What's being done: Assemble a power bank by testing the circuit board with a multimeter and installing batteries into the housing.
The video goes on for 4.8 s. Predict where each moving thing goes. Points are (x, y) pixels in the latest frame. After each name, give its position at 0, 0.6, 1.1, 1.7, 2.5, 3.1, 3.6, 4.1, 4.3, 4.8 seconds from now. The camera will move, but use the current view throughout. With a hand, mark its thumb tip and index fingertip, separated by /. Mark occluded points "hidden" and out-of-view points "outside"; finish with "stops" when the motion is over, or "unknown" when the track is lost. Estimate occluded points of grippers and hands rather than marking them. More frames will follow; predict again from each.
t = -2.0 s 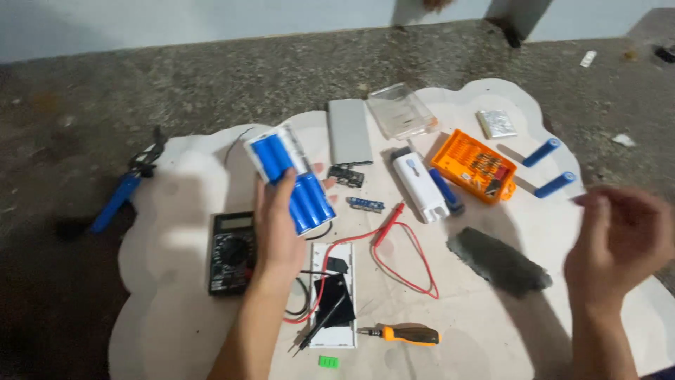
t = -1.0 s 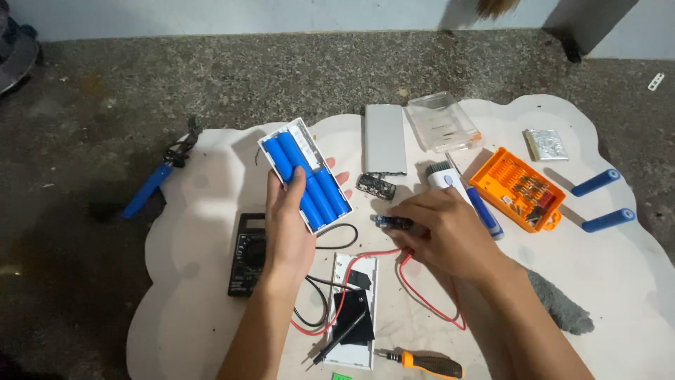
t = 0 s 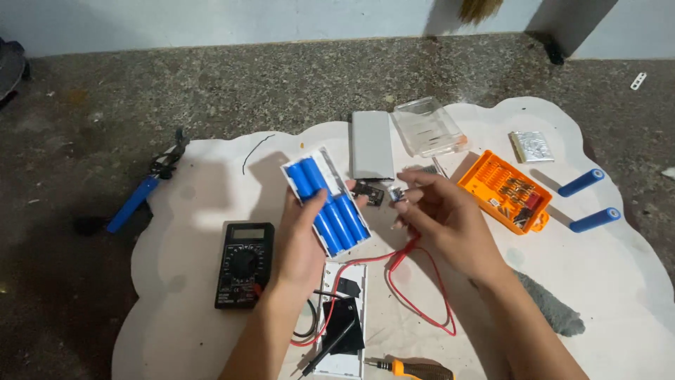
white housing with blue batteries: (326, 203) (318, 198) (266, 184) (284, 189) (359, 225) (380, 229) stops
blue USB circuit board: (398, 195) (395, 211) (382, 224) (382, 224) hidden hidden hidden hidden hidden hidden
small green plastic piece: outside outside outside (335, 358) (403, 210) (397, 194) (405, 193) stops
left hand: (322, 190)/(314, 172) (313, 186)/(305, 169) (257, 181)/(255, 158) (273, 182)/(278, 159) (342, 200)/(348, 188) (373, 206)/(374, 206) (375, 202)/(377, 204) (368, 205)/(372, 204) stops
right hand: (399, 210)/(398, 175) (397, 221)/(390, 198) (363, 373)/(356, 359) (340, 355)/(338, 358) (410, 213)/(403, 200) (400, 199)/(401, 187) (413, 195)/(410, 185) (415, 198)/(415, 184) (415, 195)/(416, 170) (406, 205)/(408, 174)

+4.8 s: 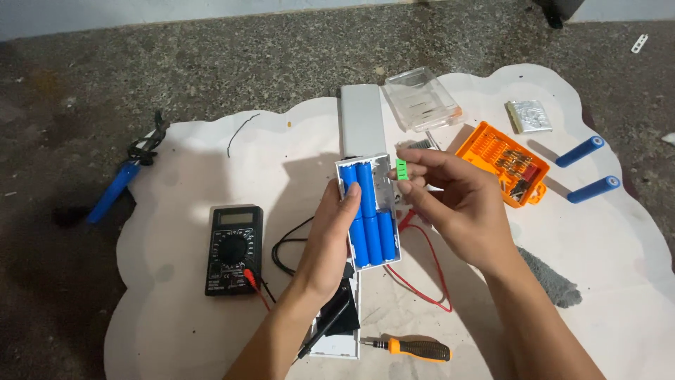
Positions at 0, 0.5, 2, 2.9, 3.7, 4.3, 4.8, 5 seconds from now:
white housing with blue batteries: (368, 212) (371, 221) (377, 219) (380, 218) stops
small green plastic piece: (402, 169) (385, 184) (390, 173) (394, 171) stops
left hand: (355, 190)/(361, 182) (369, 191)/(378, 184) (388, 197)/(388, 191) (392, 203)/(390, 174) (396, 202)/(396, 179) (395, 203)/(394, 179) (395, 202)/(387, 174) (392, 203)/(394, 184)
right hand: (398, 185)/(400, 152) (388, 194)/(385, 172) (389, 188)/(392, 159) stops

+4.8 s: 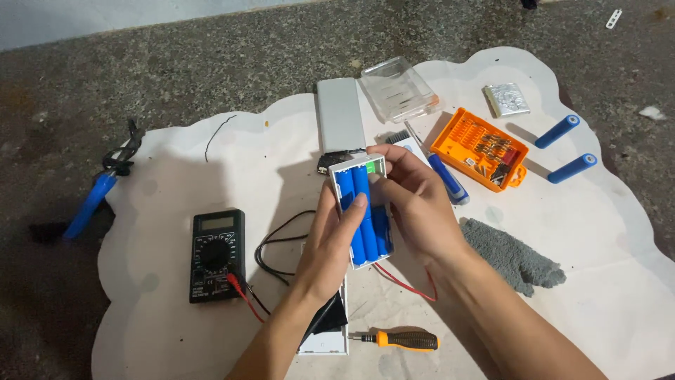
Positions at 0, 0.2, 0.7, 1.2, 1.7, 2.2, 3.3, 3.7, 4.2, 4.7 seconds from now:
white housing with blue batteries: (361, 210) (361, 209) (364, 210) (361, 208) (357, 211) (313, 196) (335, 201) (338, 203) (340, 202) (343, 204)
blue USB circuit board: hidden hidden hidden hidden hidden (365, 200) (362, 175) (345, 180) (349, 175) (349, 171)
small green plastic piece: (372, 167) (372, 166) (373, 164) (371, 167) (369, 169) (308, 152) (331, 156) (333, 158) (336, 153) hidden
left hand: (370, 198)/(364, 170) (367, 200)/(370, 180) (375, 202)/(361, 165) (370, 201)/(362, 174) (365, 199)/(353, 161) (306, 180)/(306, 158) (333, 192)/(324, 179) (343, 191)/(335, 186) (346, 194)/(339, 185) (349, 196)/(342, 181)
right hand: (370, 184)/(365, 150) (371, 182)/(365, 151) (370, 179)/(367, 151) (374, 173)/(368, 149) (370, 189)/(363, 148) (422, 140)/(423, 117) (368, 191)/(375, 163) (365, 197)/(367, 178) (362, 186)/(369, 173) (364, 185)/(370, 167)

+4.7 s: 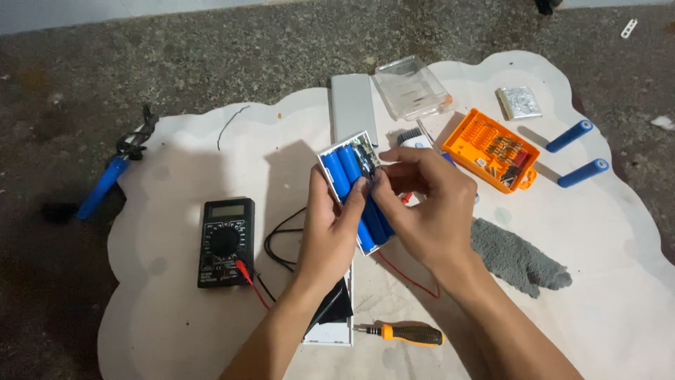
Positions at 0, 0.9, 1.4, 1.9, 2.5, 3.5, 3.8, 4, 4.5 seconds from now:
blue USB circuit board: (365, 160) (365, 159) (358, 164) (361, 164) (364, 164) (373, 163) (385, 165) (388, 166) (378, 162)
left hand: (362, 185)/(355, 171) (363, 187)/(353, 169) (368, 191)/(348, 165) (365, 198)/(348, 171) (362, 206)/(351, 166) (368, 212)/(355, 174) (379, 217)/(368, 182) (381, 216)/(370, 182) (369, 212)/(361, 175)
right hand: (378, 176)/(385, 158) (370, 172)/(376, 151) (392, 158)/(382, 145) (381, 180)/(372, 153) (374, 194)/(366, 151) (376, 187)/(373, 149) (381, 177)/(375, 144) (382, 176)/(374, 149) (381, 180)/(368, 150)

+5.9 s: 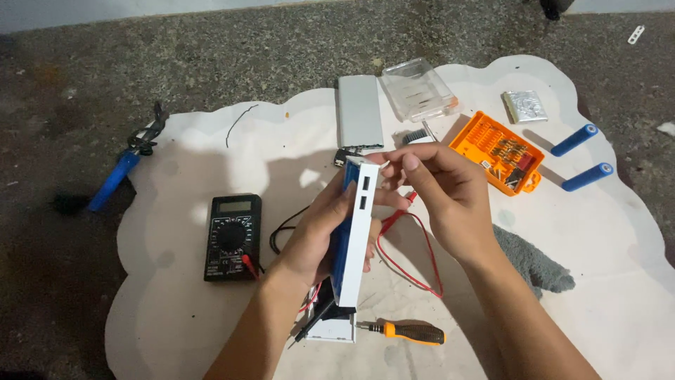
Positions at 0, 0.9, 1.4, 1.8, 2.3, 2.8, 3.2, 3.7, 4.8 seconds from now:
white housing with blue batteries: (353, 230) (352, 198) (357, 189) (267, 166) (264, 159) (263, 156) (257, 155) (251, 153) (257, 158)
blue USB circuit board: hidden (361, 166) (372, 161) (262, 133) (255, 130) (254, 127) (249, 128) (240, 123) (246, 128)
black multimeter probe: (315, 318) (315, 318) (315, 318) (315, 318) (315, 318) (315, 318) (315, 318) (294, 230) (290, 232)
left hand: (349, 187)/(381, 156) (326, 167)/(347, 152) (344, 181)/(336, 137) (249, 145)/(242, 138) (242, 150)/(244, 131) (223, 147)/(229, 127) (211, 143)/(228, 137) (203, 140)/(212, 122) (209, 142)/(222, 125)
right hand: (408, 163)/(390, 157) (405, 163)/(393, 153) (402, 161)/(396, 139) (488, 120)/(480, 101) (482, 123)/(480, 107) (406, 163)/(409, 151) (335, 303)/(326, 262) (315, 240)/(309, 226) (365, 196)/(374, 167)

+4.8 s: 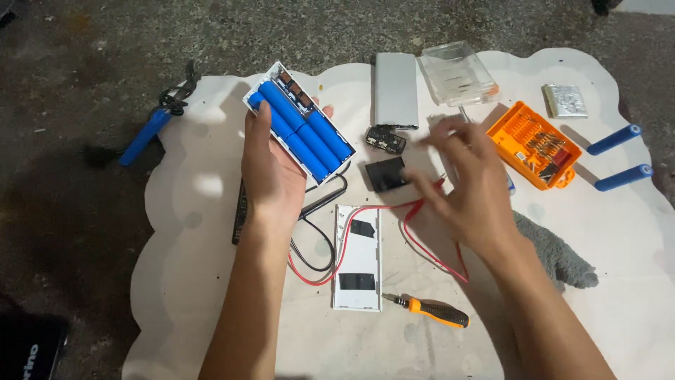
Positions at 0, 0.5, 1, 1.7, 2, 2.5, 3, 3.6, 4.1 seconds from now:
white housing with blue batteries: (299, 123) (300, 126) (303, 127) (340, 156) (349, 160) (355, 161) (352, 159) (350, 157) (374, 157)
blue USB circuit board: (293, 91) (291, 95) (295, 96) (346, 124) (359, 129) (366, 129) (363, 127) (358, 126) (382, 123)
white cover with black foam strips: (358, 258) (356, 260) (386, 257) (464, 177) (489, 157) (476, 151) (489, 150) (493, 148) (442, 132)
left hand: (258, 101)/(267, 86) (282, 108)/(266, 94) (289, 106)/(272, 94) (328, 121)/(328, 111) (342, 127)/(340, 116) (353, 127)/(344, 107) (351, 124)/(339, 103) (344, 123)/(331, 99) (342, 121)/(351, 90)
right hand: (405, 173)/(418, 144) (368, 265)/(374, 207) (396, 234)/(378, 203) (486, 145)/(467, 118) (509, 115)/(479, 135) (504, 110)/(460, 119) (508, 106)/(462, 126) (490, 126)/(476, 123) (420, 170)/(455, 127)

